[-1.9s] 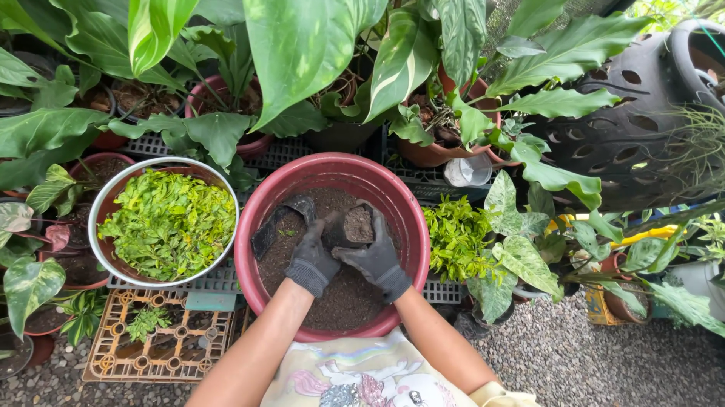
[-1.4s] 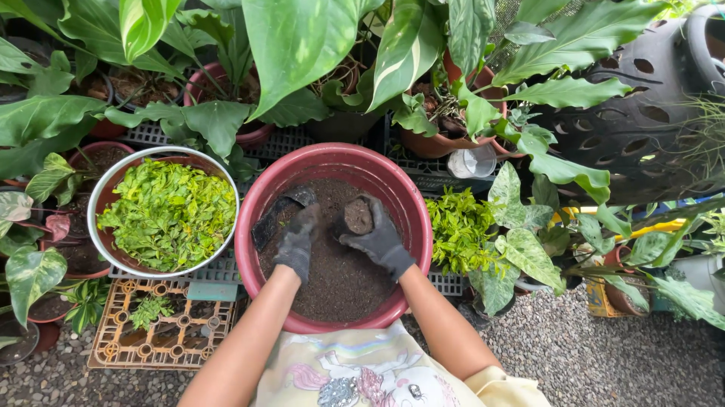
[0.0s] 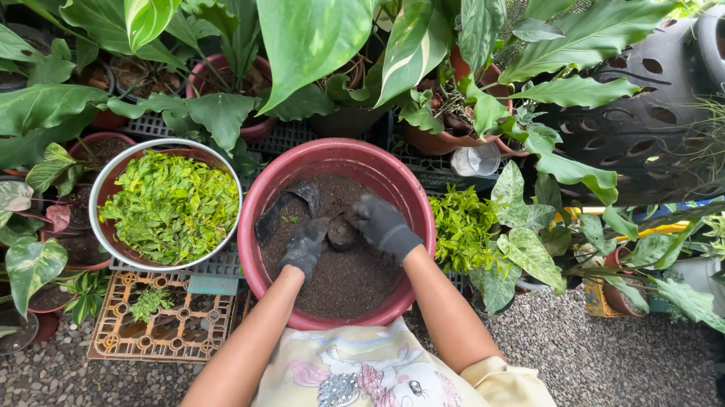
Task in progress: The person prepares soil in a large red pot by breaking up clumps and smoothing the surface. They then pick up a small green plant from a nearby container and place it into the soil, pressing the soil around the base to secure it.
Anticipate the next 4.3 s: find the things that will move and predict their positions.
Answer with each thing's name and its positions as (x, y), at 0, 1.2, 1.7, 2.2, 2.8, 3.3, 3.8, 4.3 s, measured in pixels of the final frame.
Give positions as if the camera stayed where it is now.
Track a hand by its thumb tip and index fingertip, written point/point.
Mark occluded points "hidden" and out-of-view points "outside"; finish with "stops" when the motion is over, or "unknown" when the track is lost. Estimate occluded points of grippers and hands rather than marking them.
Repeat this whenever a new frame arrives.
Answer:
left hand: (320, 233)/(325, 220) (349, 224)/(334, 208) (341, 234)/(341, 215) (338, 228)/(330, 227) (183, 240)/(178, 242) (198, 205)/(199, 200) (175, 209)/(175, 200) (222, 229)/(206, 230)
right hand: (352, 221)/(352, 216) (367, 222)/(360, 218) (356, 238)/(351, 224) (349, 226)/(352, 214) (218, 222)/(210, 215) (222, 209)/(216, 202) (223, 207)/(224, 197) (229, 204)/(227, 196)

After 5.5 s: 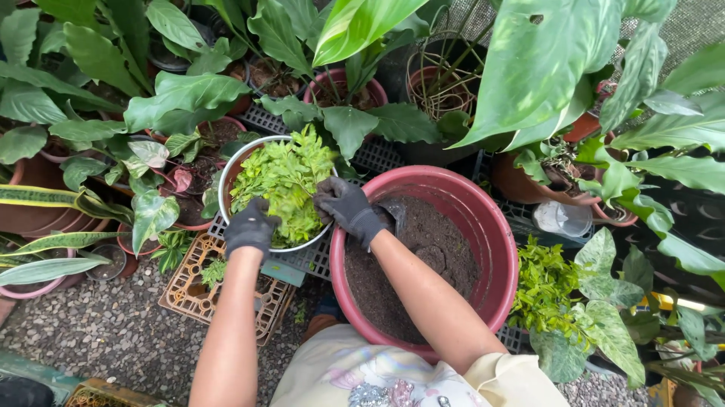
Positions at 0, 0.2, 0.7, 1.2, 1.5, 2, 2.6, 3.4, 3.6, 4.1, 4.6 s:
bunch of green plant cuttings: (304, 167) (298, 167) (300, 167) (286, 174) (278, 179) (289, 179) (364, 168) (430, 213) (436, 219) (437, 223) (440, 226)
left hand: (278, 222)/(267, 211) (268, 213)/(262, 203) (244, 205)/(250, 207) (225, 200)/(233, 196) (256, 208)/(265, 205) (294, 218)/(291, 204) (322, 214)/(316, 209) (438, 263)/(429, 227) (435, 248)/(432, 245) (437, 256)/(436, 242) (434, 254)/(435, 247)
right hand: (316, 199)/(318, 194) (317, 203)/(317, 197) (321, 198)/(322, 189) (317, 202)/(320, 196) (318, 201)/(316, 191) (330, 201)/(330, 193) (379, 212)/(379, 201) (433, 269)/(434, 251) (447, 270)/(452, 261) (455, 272)/(457, 260) (455, 266)/(443, 261)

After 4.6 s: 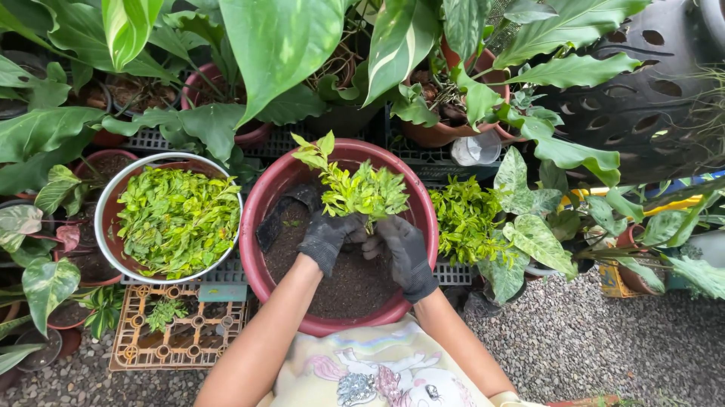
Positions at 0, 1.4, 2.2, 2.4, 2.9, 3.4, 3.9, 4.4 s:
bunch of green plant cuttings: (358, 189) (359, 185) (372, 180) (378, 177) (341, 193) (330, 193) (339, 186) (350, 197)
left hand: (362, 217)/(362, 210) (363, 222)/(363, 213) (367, 218)/(361, 206) (368, 225)/(363, 202) (366, 242)/(369, 218) (359, 228)/(360, 205) (351, 216)/(352, 194) (347, 204)/(351, 191)
right hand: (382, 223)/(371, 221) (373, 228)/(369, 221) (373, 233)/(369, 221) (380, 225)/(373, 217) (360, 251)/(346, 246) (360, 241)/(355, 240) (369, 217)/(371, 216) (370, 214)/(363, 203)

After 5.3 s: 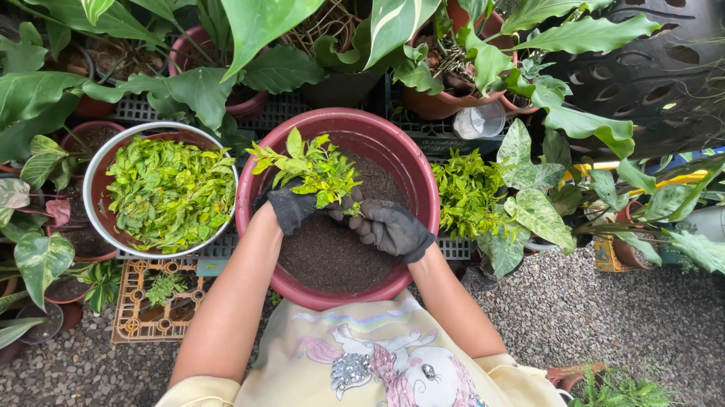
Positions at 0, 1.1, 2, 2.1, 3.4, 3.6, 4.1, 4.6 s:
bunch of green plant cuttings: (314, 170) (321, 170) (348, 187) (350, 189) (342, 203) (336, 192) (340, 195) (341, 196)
left hand: (332, 194)/(337, 178) (330, 191)/(332, 177) (350, 195)/(344, 191) (351, 195)/(346, 192) (347, 210)/(345, 203) (337, 202)/(336, 193) stops
right hand: (368, 207)/(357, 208) (383, 210)/(379, 202) (360, 234)/(366, 223) (356, 231)/(361, 224) (364, 225)/(369, 206) (372, 212)/(371, 193) (360, 226)/(363, 218) (355, 230)/(359, 225)

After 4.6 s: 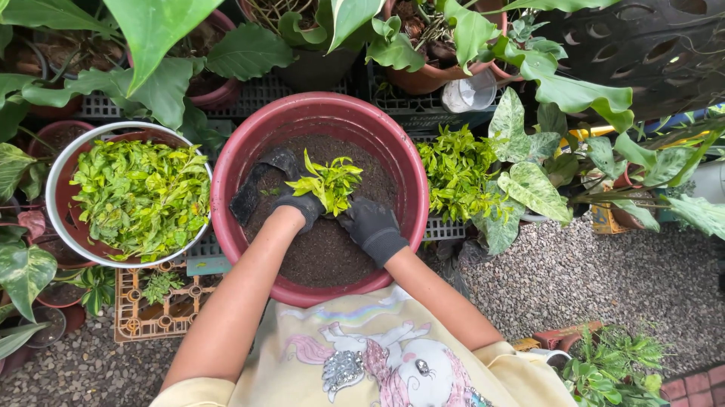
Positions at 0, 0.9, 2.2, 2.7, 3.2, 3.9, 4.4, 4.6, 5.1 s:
small black soil-filled nursery bag: (333, 205) (333, 205) (333, 205) (333, 205) (333, 205) (328, 214) (336, 222) stops
bunch of green plant cuttings: (328, 183) (325, 178) (328, 161) (325, 162) (328, 175) (322, 194) (331, 203) stops
left hand: (327, 191)/(322, 181) (322, 187)/(318, 181) (336, 189)/(333, 171) (336, 188)/(338, 174) (334, 191)/(336, 179) (324, 189)/(314, 179) (332, 205)/(323, 192) stops
right hand: (341, 220)/(345, 214) (344, 209)/(340, 197) (344, 231)/(338, 221) (360, 198)/(355, 180) (328, 212)/(331, 204) (341, 220)/(348, 186) (340, 204)/(336, 198) (340, 212)/(334, 185) (350, 198)/(345, 180)

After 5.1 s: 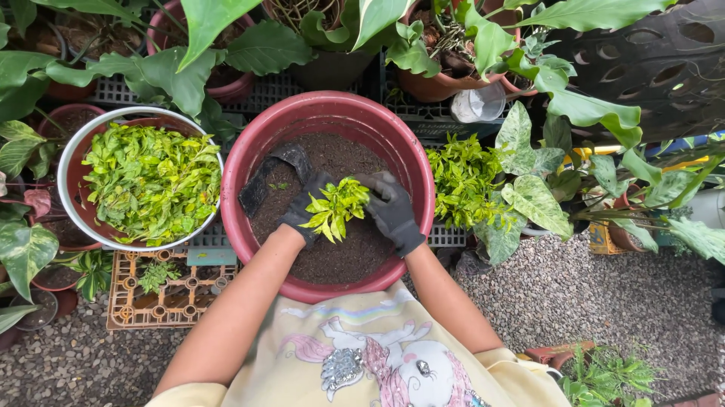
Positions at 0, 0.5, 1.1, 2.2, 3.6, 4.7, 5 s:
small black soil-filled nursery bag: (344, 217) (346, 207) (350, 209) hidden (343, 194) stops
bunch of green plant cuttings: (338, 207) (336, 230) (341, 235) (336, 195) (339, 161) (352, 151) (350, 142)
left hand: (340, 199)/(335, 188) (349, 204)/(342, 194) (349, 213)/(347, 204) (341, 197)/(336, 186) (342, 181)/(343, 164) (366, 173)/(363, 149) (364, 169)/(360, 147)
right hand: (361, 198)/(358, 180) (364, 219)/(353, 213) (365, 237)/(360, 225) (349, 182)/(348, 177) (353, 179)/(346, 169) (337, 239)/(332, 226) (358, 192)/(358, 178)

